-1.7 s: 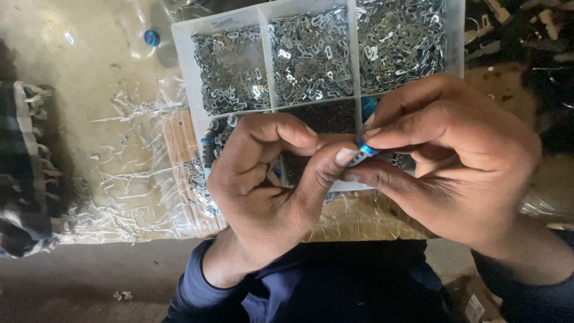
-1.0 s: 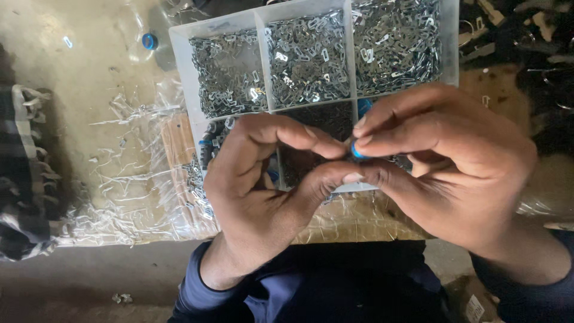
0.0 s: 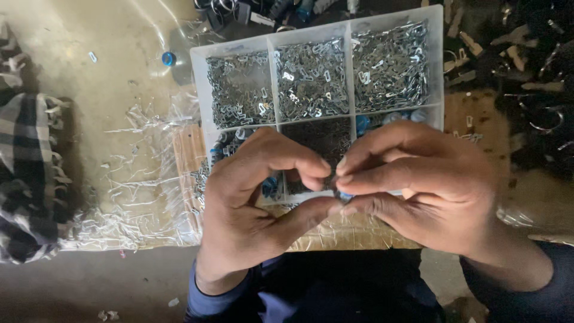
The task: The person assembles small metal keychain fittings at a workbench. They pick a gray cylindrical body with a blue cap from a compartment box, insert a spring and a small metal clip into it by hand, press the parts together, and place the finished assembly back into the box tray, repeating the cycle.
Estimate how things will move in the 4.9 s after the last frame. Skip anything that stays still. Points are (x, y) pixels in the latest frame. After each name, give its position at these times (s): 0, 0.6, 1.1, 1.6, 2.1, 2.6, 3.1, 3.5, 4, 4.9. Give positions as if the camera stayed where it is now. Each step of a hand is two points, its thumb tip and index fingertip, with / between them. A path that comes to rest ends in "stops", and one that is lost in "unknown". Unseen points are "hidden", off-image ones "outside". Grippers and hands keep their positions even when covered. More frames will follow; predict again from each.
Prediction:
gray lock cylinder with blue cap: (344, 192) (394, 298) (418, 285) (519, 213) (546, 195) (427, 300) (387, 290) (394, 290) (385, 291) (421, 302)
left hand: (338, 203)/(320, 165) (552, 72)/(530, 74) (365, 251)/(365, 213) (425, 243)/(444, 227) (354, 231)/(354, 200) (348, 252)/(353, 222) (333, 264)/(337, 251) (327, 256)/(328, 254) (381, 290)/(382, 289) (377, 261)/(385, 252)
right hand: (348, 196)/(350, 174) (390, 318)/(404, 294) (410, 303)/(430, 279) (499, 230)/(550, 214) (507, 217)/(556, 198) (414, 314)/(441, 282) (380, 314)/(394, 278) (388, 314)/(402, 277) (386, 311)/(395, 274) (417, 316)/(427, 285)

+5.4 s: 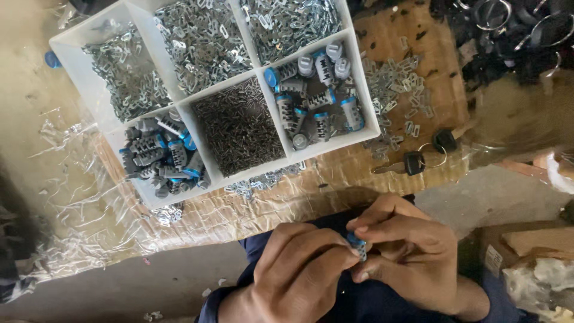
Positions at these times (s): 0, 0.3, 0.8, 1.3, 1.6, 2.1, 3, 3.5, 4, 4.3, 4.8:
gray lock cylinder with blue cap: (358, 246) (334, 253) (366, 254) (329, 254) (297, 247) (293, 267) (351, 242) (316, 289) (364, 251) (357, 243) (333, 241)
left hand: (351, 249)/(345, 246) (323, 268)/(334, 261) (312, 220)/(308, 198) (315, 262)/(302, 259) (280, 283)/(274, 271) (240, 225)/(190, 198) (315, 246)/(306, 242) (317, 299)/(312, 273) (296, 233)/(301, 209) (290, 243)/(297, 222) (283, 264)/(284, 262)
right hand: (363, 266)/(361, 234) (341, 279)/(337, 252) (365, 270)/(367, 233) (335, 267)/(328, 232) (306, 274)/(297, 242) (303, 287)/(288, 251) (352, 267)/(351, 226) (329, 292)/(318, 272) (361, 274)/(363, 233) (357, 269)/(358, 227) (335, 265)/(332, 224)

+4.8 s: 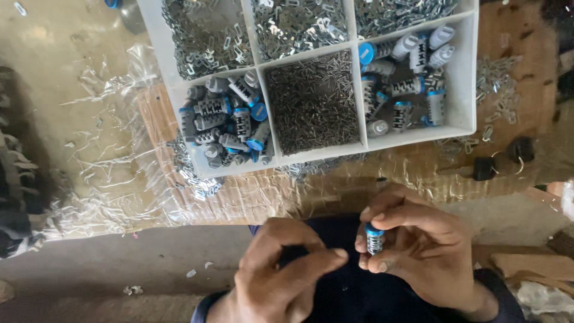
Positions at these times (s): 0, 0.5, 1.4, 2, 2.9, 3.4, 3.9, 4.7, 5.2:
gray lock cylinder with blue cap: (375, 240) (368, 275) (381, 250) (357, 248) (548, 219) (347, 255) (391, 268) hidden hidden
pair of black-headed keys on a ring: (503, 160) (503, 160) (503, 160) (503, 160) (505, 161) (296, 287) (373, 293) hidden hidden
gray lock cylinder with blue cap: (406, 86) (406, 86) (406, 86) (406, 86) (406, 86) (406, 86) (406, 86) (404, 52) (402, 12)
left hand: (320, 256)/(328, 254) (364, 280)/(365, 247) (317, 256)/(309, 250) (345, 265)/(344, 265) (488, 193)/(511, 164) (343, 276)/(322, 258) (376, 287)/(377, 278) (288, 116)/(288, 114) (307, 107)/(315, 87)
right hand: (373, 264)/(378, 221) (373, 286)/(370, 254) (377, 273)/(384, 232) (361, 266)/(363, 232) (543, 237)/(543, 223) (362, 249)/(357, 235) (403, 266)/(407, 257) (423, 96)/(408, 70) (420, 36)/outside

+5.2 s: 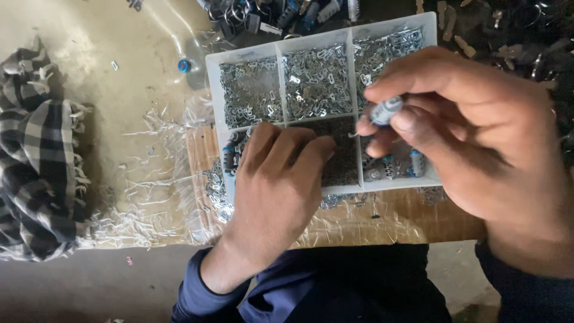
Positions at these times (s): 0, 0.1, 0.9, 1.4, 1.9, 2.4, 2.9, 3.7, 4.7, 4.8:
gray lock cylinder with blue cap: (386, 111) (368, 111) (373, 135) (374, 136) (372, 135) (364, 135) (352, 136) (348, 143) (363, 134) (362, 137)
left hand: (320, 157)/(327, 144) (326, 171)/(329, 151) (333, 157)/(342, 137) (340, 158)/(335, 147) (345, 146)/(338, 132) (332, 148)/(322, 137) (337, 156)/(321, 150) (343, 153)/(329, 142) (336, 149)/(335, 136) (341, 153)/(333, 141)
right hand: (399, 123)/(380, 93) (379, 130)/(362, 107) (375, 159)/(381, 118) (377, 156)/(380, 119) (371, 155)/(376, 118) (366, 154)/(370, 120) (361, 157)/(363, 122) (362, 165)/(360, 138) (369, 152)/(372, 117) (369, 155)/(372, 122)

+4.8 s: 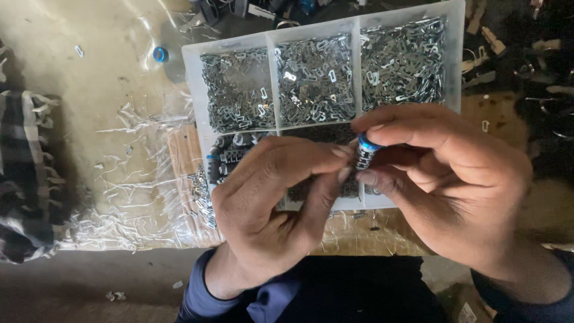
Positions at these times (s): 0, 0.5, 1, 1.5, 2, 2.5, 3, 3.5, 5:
gray lock cylinder with blue cap: (366, 153) (364, 169) (361, 167) (359, 169) (360, 167) (376, 137) (369, 157) (360, 167) (381, 139)
left hand: (340, 169)/(332, 159) (335, 172)/(324, 160) (333, 176)/(314, 158) (339, 181)/(315, 168) (337, 182)/(311, 163) (345, 162)/(333, 150) (342, 170)/(344, 153) (356, 183)/(345, 164) (342, 165)/(344, 152)
right hand: (372, 169)/(378, 134) (374, 175)/(379, 150) (373, 178)/(379, 150) (365, 184)/(370, 159) (368, 177)/(372, 155) (375, 160)/(384, 116) (374, 172)/(379, 136) (367, 169)/(370, 149) (377, 154)/(389, 118)

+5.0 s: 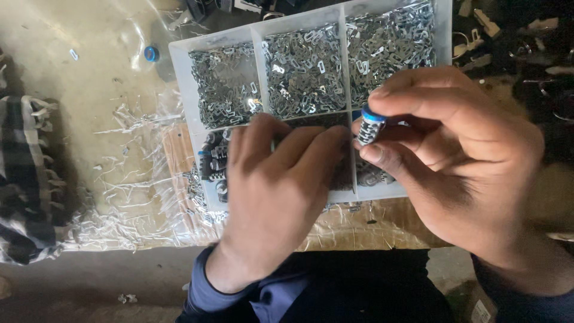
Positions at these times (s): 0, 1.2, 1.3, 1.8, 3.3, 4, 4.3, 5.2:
gray lock cylinder with blue cap: (370, 127) (363, 140) (364, 148) (356, 153) (451, 284) outside (541, 230) (501, 288)
pair of black-headed keys on a ring: hidden hidden hidden hidden (312, 247) (539, 224) (504, 220) (504, 220)
left hand: (334, 156)/(334, 142) (329, 158)/(311, 139) (333, 165)/(310, 143) (327, 173)/(306, 157) (310, 273)/(335, 221) (468, 254)/(506, 238) (369, 265)/(390, 258) (400, 243)/(421, 197)
right hand: (368, 142)/(377, 104) (368, 153)/(380, 118) (366, 159)/(379, 127) (360, 172)/(372, 142) (433, 303)/(466, 279) (567, 265)/outside (508, 242)/(570, 223) (481, 305)/(522, 280)

